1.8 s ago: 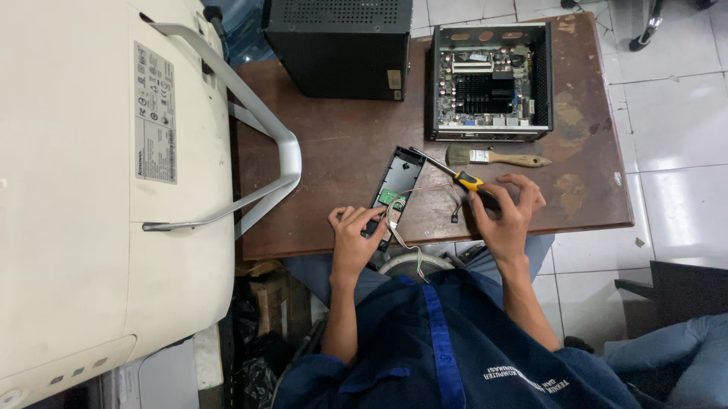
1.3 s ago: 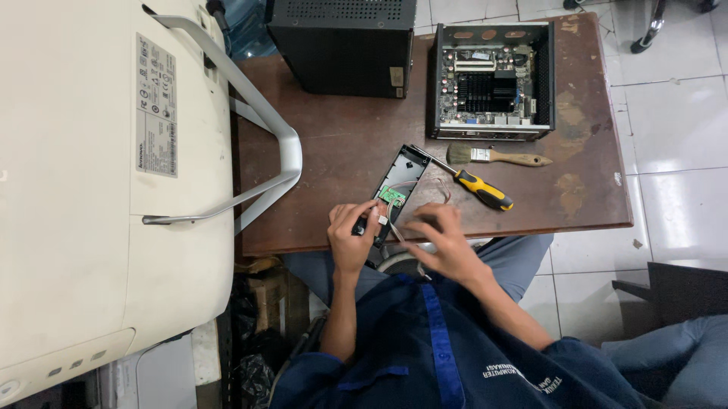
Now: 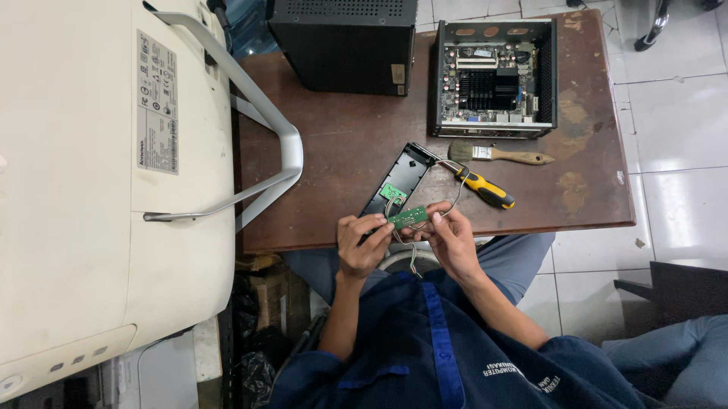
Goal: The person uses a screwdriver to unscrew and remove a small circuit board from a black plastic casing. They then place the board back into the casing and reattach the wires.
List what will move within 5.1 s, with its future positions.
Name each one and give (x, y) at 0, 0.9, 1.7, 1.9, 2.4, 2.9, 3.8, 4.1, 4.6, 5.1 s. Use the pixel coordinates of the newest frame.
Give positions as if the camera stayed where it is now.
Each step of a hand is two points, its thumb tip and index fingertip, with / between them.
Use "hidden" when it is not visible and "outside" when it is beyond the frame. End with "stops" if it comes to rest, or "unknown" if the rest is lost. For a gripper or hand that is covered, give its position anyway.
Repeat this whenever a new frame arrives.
small green circuit board with wires: (407, 217) (385, 216) (379, 209) (385, 205) (413, 190) (401, 183) (390, 195) (385, 200) (383, 204) (382, 208)
left hand: (392, 228)/(395, 225) (376, 223)/(375, 228) (370, 214)/(368, 211) (371, 215)/(368, 215) (391, 224)/(383, 213) (408, 223)/(406, 222) (418, 222)/(384, 202) (398, 215)/(378, 202) (380, 207)/(378, 199) (377, 211)/(379, 205)
right hand: (434, 216)/(425, 213) (391, 209)/(389, 205) (377, 204)/(379, 199) (375, 213)/(375, 199) (427, 182)/(423, 179) (416, 173)/(412, 172) (398, 194)/(400, 189) (395, 198)/(399, 190) (393, 205)/(389, 190) (393, 208)/(389, 207)

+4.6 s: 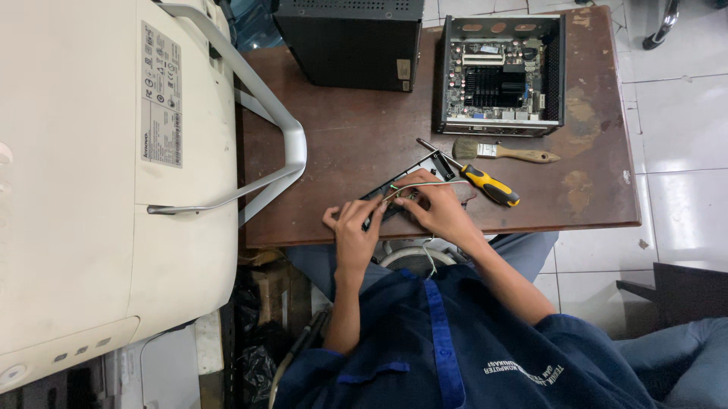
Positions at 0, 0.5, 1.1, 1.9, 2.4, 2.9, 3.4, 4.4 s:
left hand: (383, 204)/(382, 195) (381, 208)/(383, 202) (381, 211)/(380, 205) (382, 210)/(378, 206) (383, 217)/(389, 208) (386, 220)/(383, 209) (385, 220)/(385, 208) (385, 210)/(388, 210)
right hand: (397, 202)/(393, 187) (397, 205)/(393, 203) (395, 205)/(392, 202) (394, 206)/(396, 204) (394, 207)/(395, 205) (387, 205)/(385, 189) (389, 191)/(389, 191) (393, 208)/(387, 195)

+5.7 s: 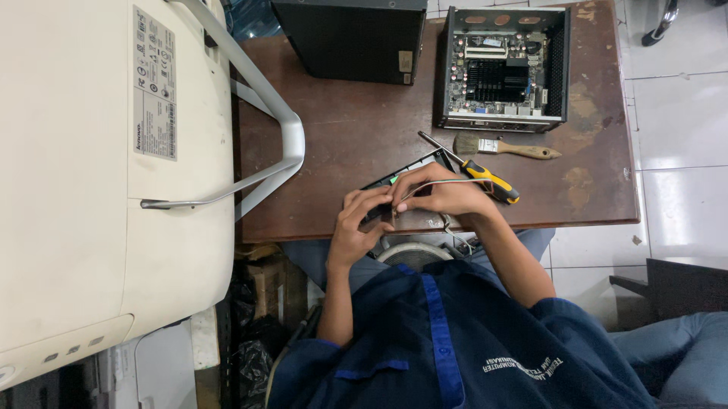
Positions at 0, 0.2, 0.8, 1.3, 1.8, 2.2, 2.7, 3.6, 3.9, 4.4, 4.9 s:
small green circuit board with wires: (392, 211) (395, 214) (380, 211) (379, 205) stops
left hand: (398, 227)/(392, 196) (407, 229)/(393, 193) (383, 209)/(378, 206) (378, 202)/(373, 203) (367, 199)/(369, 195) (367, 202)/(370, 198) (364, 194)/(369, 193) (373, 210)/(371, 199) stops
right hand: (396, 212)/(394, 207) (398, 216)/(391, 209) (414, 159)/(404, 128) (387, 201)/(384, 201) (390, 199)/(376, 172) (390, 201)/(374, 183) (389, 205)/(371, 188) (387, 204)/(376, 192) stops

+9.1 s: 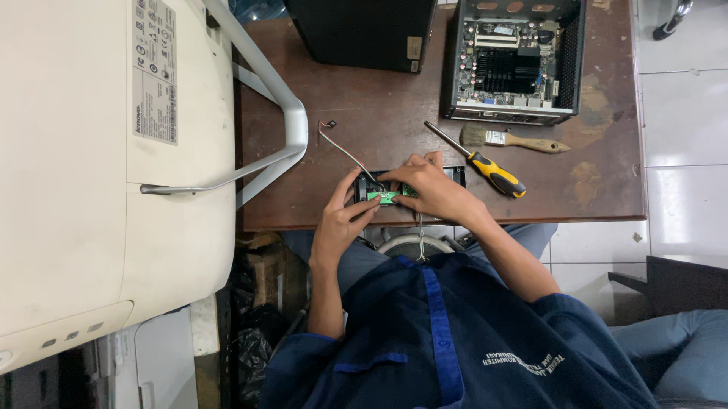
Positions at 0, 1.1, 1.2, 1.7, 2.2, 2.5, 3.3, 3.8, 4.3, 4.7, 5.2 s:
small green circuit board with wires: (383, 198) (384, 193) (386, 192) (388, 192) (383, 186) (388, 181) (400, 187) (409, 179) (387, 177) (388, 174) (391, 179)
left hand: (377, 207)/(383, 198) (374, 198)/(374, 182) (374, 199)/(377, 185) (379, 190)/(374, 176) (382, 190)/(384, 180) (377, 185)/(380, 178) (399, 207)/(408, 187) (391, 177)/(384, 172) (389, 176)/(385, 175) (390, 175)/(385, 164) (385, 179)/(385, 174)
right hand: (398, 200)/(384, 180) (394, 195)/(379, 168) (393, 191)/(381, 163) (395, 190)/(382, 167) (391, 185)/(382, 156) (393, 184)/(385, 160) (397, 189)/(389, 172) (404, 189)/(394, 161) (396, 184)/(387, 169) (394, 179)/(384, 161) (401, 178)/(393, 167)

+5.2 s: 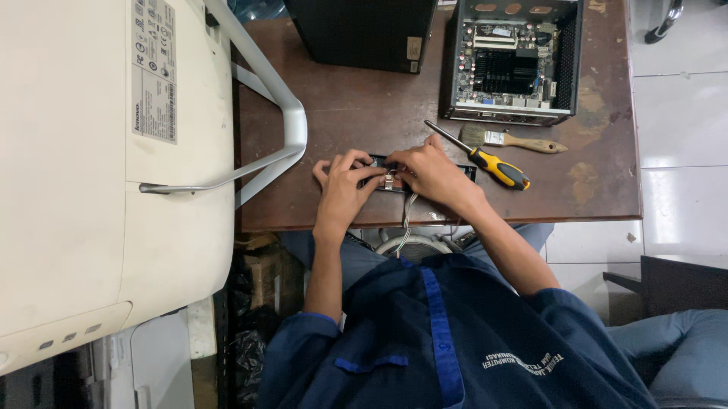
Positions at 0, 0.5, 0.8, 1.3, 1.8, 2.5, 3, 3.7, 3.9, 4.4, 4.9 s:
black plastic casing: (417, 177) (420, 177) (421, 178) (423, 186) (422, 194) (426, 190) (426, 189) (430, 181) (430, 181) stops
small green circuit board with wires: (390, 180) (392, 181) (392, 183) (392, 185) (394, 185) (396, 186) (397, 183) (402, 182) stops
left hand: (385, 179)/(384, 174) (386, 181)/(387, 173) (383, 178)/(382, 174) (384, 184)/(384, 162) (386, 196)/(388, 169) (392, 196)/(390, 173) (397, 190)/(395, 169) (401, 188)/(401, 165) (401, 187)/(399, 165) (405, 187)/(399, 165) (407, 186)/(403, 166)
right hand: (400, 178)/(392, 168) (400, 175)/(401, 177) (402, 178)/(401, 181) (402, 183)/(392, 170) (403, 187)/(399, 179) (404, 182)/(396, 176) (403, 187)/(399, 164) (406, 181)/(400, 159) (406, 180)/(399, 162) (416, 186)/(411, 163) (412, 185)/(408, 160)

